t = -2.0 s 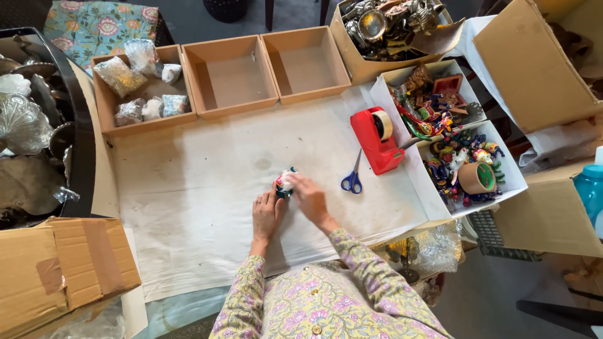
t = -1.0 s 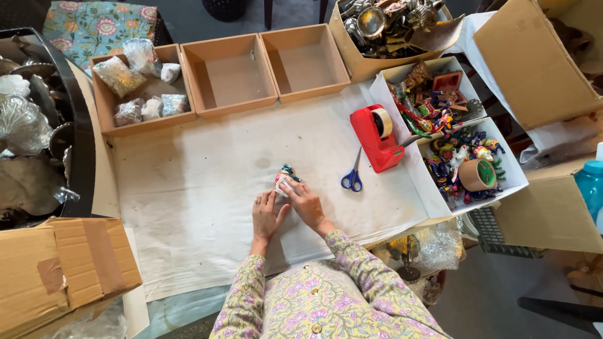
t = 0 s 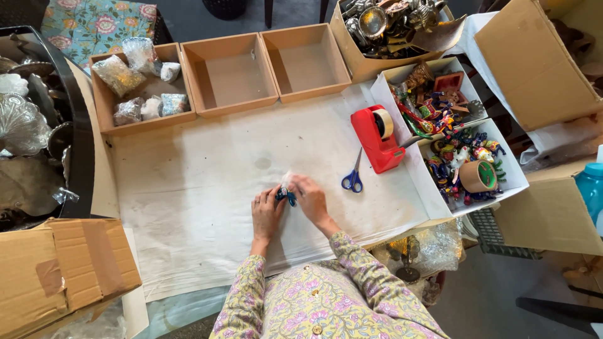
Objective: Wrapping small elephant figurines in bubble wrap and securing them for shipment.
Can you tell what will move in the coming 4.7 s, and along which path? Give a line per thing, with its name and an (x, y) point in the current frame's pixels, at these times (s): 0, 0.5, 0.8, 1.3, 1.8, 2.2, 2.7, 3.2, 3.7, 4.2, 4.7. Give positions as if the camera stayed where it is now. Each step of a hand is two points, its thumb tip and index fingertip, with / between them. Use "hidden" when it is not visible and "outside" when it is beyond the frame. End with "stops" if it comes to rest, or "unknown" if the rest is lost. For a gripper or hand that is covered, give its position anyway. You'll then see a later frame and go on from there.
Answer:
small white cloth wad: (287, 180) (299, 185) (308, 179) (304, 187) (289, 190) (298, 203) (283, 192) (302, 187) (295, 184) (302, 182) (304, 192)
right hand: (292, 184)/(295, 177) (306, 195)/(298, 184) (312, 187)/(307, 180) (312, 195)/(304, 183) (297, 199)/(286, 189) (304, 209)/(298, 202) (289, 203)/(282, 189) (295, 188)/(304, 190) (295, 186)/(296, 178) (297, 185)/(301, 179) (311, 200)/(304, 191)

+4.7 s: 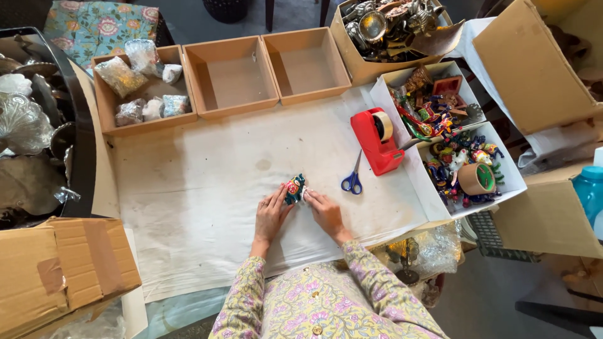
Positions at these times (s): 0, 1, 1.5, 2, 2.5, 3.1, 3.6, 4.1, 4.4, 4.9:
small teal painted elephant figurine: (294, 189) (293, 188) (287, 195) (287, 201) (289, 196) (284, 199) (292, 192) (290, 195) (291, 194) (287, 190)
small white cloth wad: (304, 193) (287, 192) (302, 185) (288, 186) (301, 176) (291, 198) (309, 200) (309, 176) (295, 192) (291, 192)
left hand: (293, 207)/(284, 186) (285, 203)/(278, 187) (295, 207)/(275, 184) (291, 205)/(280, 189) (289, 204)/(281, 185) (283, 202)/(278, 187) (294, 206)/(272, 183) (298, 212)/(286, 188) (297, 211)/(286, 189) (292, 207)/(279, 186)
right hand: (312, 202)/(304, 192) (294, 203)/(286, 191) (298, 189)/(301, 185) (294, 194)/(289, 185) (309, 185)/(301, 178) (292, 214)/(293, 199) (302, 189)/(302, 190) (312, 181)/(313, 173) (302, 201)/(297, 189) (300, 199)/(295, 191)

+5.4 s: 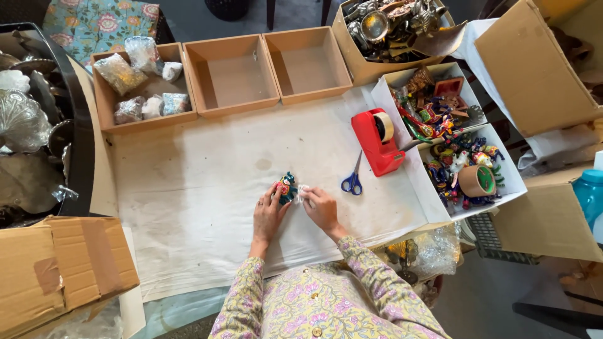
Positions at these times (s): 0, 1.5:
small white cloth wad: (302, 192) (280, 193)

